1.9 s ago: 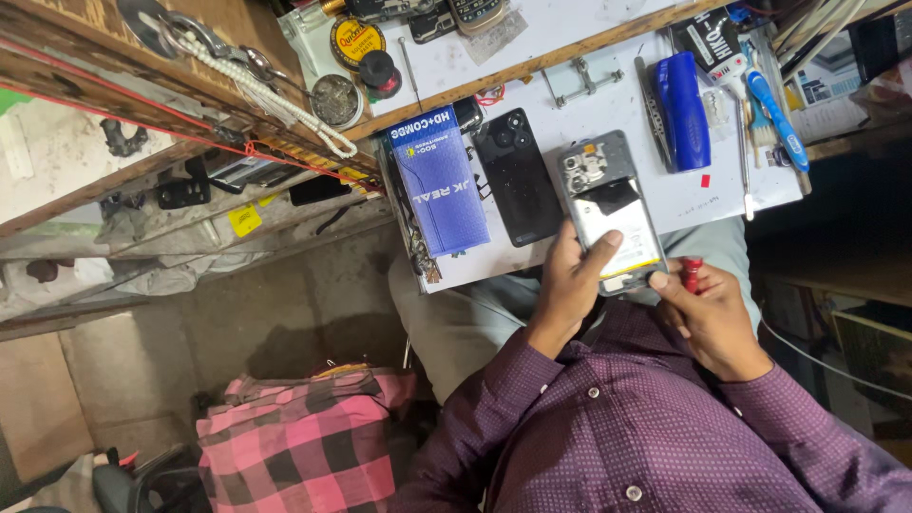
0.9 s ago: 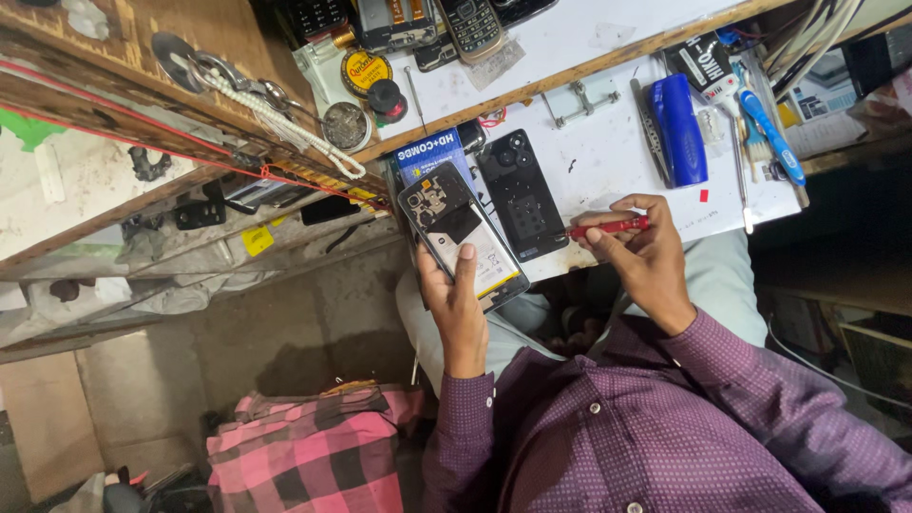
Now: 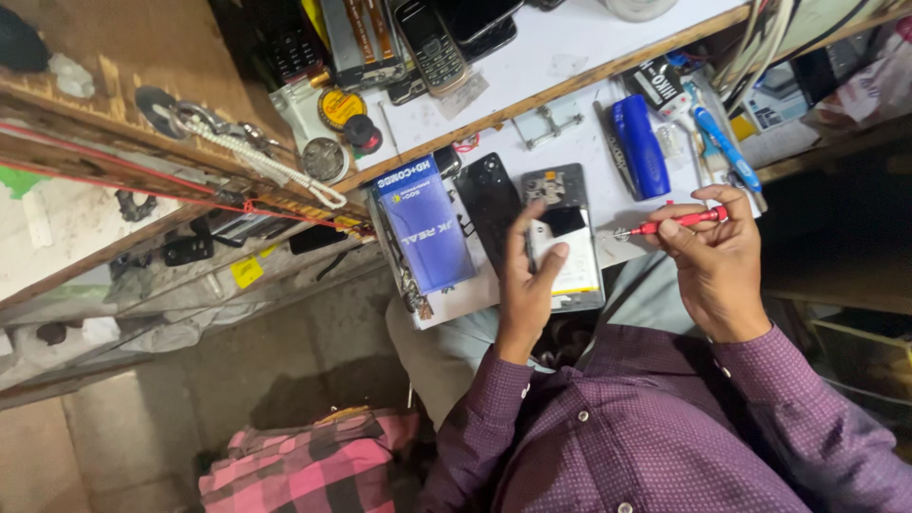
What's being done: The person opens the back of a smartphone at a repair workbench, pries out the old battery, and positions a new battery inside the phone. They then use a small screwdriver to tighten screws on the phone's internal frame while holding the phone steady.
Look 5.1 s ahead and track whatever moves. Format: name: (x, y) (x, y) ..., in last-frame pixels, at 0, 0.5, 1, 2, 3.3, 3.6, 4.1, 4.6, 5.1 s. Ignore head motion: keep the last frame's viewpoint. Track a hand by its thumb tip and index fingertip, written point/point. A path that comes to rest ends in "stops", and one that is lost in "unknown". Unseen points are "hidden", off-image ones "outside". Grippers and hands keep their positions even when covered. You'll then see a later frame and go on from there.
opened smartphone with exposed battery: (561, 238) (590, 244) (587, 245) (589, 247) (597, 269) stops
small red screwdriver: (673, 222) (670, 231) (671, 234) (682, 240) (635, 251) (632, 251) (615, 249) (585, 232) (580, 225)
left hand: (562, 244)/(540, 204) (598, 257)/(604, 246) (597, 258)/(599, 254) (605, 265)/(603, 255) (596, 262)/(582, 233) (597, 263)/(580, 232) (593, 264)/(579, 235) (594, 263)/(589, 242) (591, 265)/(584, 234)
right hand: (670, 223)/(697, 193) (669, 235)/(693, 200) (666, 238)/(693, 206) (669, 246)/(703, 214) (633, 263)/(657, 236) (630, 261)/(652, 235) (612, 257)/(624, 236) (594, 229)/(591, 201) (580, 230)/(588, 202)

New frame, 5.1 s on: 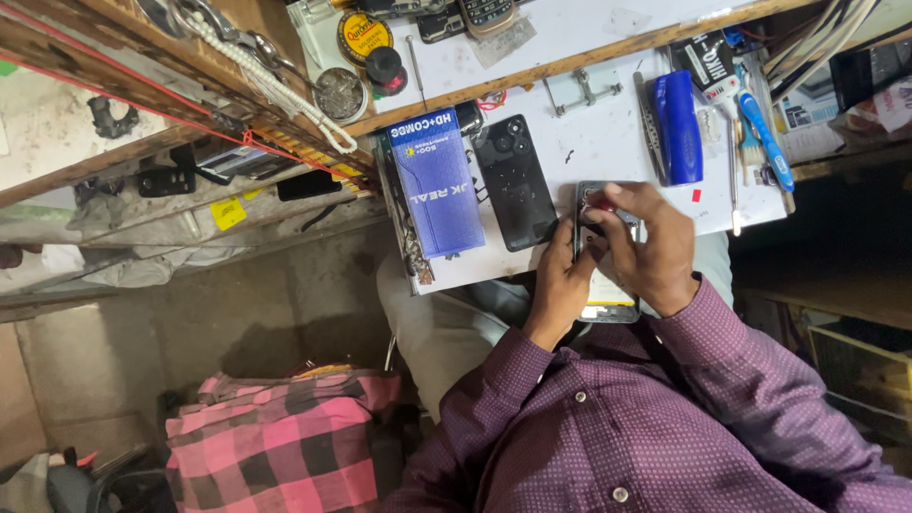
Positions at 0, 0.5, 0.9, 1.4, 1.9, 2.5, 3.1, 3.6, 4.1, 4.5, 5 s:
opened smartphone with exposed battery: (607, 252) (606, 252) (607, 252) (605, 253) (604, 253) (599, 252) (507, 270) (508, 270) (508, 271) (507, 270) (504, 260)
small red screwdriver: (601, 204) (602, 205) (600, 208) (602, 206) (605, 206) (690, 183) (575, 210) (565, 217) (569, 211) (570, 202) (646, 198)
left hand: (597, 247)/(594, 215) (595, 249)/(594, 217) (594, 248)/(594, 218) (595, 247)/(596, 217) (595, 247)/(592, 211) (594, 244)/(587, 215) (495, 263)/(483, 233) (495, 263)/(483, 233) (496, 263)/(484, 233) (497, 264)/(483, 233) (492, 253)/(475, 223)
right hand: (598, 209)/(617, 181) (597, 211)/(623, 188) (603, 210)/(620, 186) (603, 211)/(622, 192) (603, 211)/(629, 194) (665, 187)/(669, 166) (574, 238)/(551, 210) (571, 244)/(541, 217) (570, 238)/(548, 212) (571, 233)/(549, 202) (651, 186)/(656, 151)

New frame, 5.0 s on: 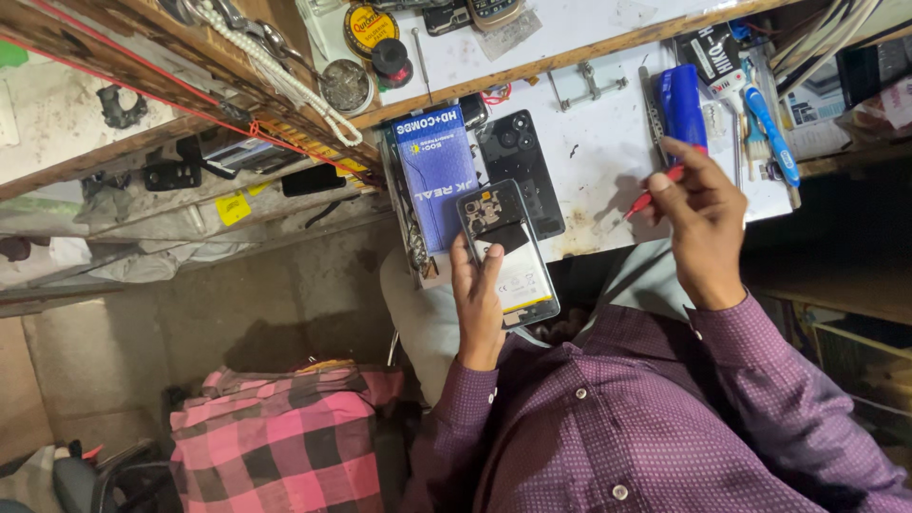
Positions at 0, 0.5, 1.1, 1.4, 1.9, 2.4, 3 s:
opened smartphone with exposed battery: (507, 255) (489, 240) (473, 245) (498, 241) (606, 206) stops
small red screwdriver: (650, 194) (633, 201) (604, 202) (638, 193) (708, 189) (675, 188) (684, 189)
left hand: (496, 248)/(478, 218) (476, 238)/(458, 211) (460, 242)/(441, 214) (490, 235)/(475, 208) (610, 202)/(613, 174) (612, 208)/(614, 200) (611, 211)/(610, 206)
right hand: (655, 181)/(661, 146) (627, 206)/(663, 157) (596, 210)/(612, 194) (634, 197)/(659, 176) (716, 183)/(750, 154) (686, 183)/(714, 159) (688, 186)/(721, 162)

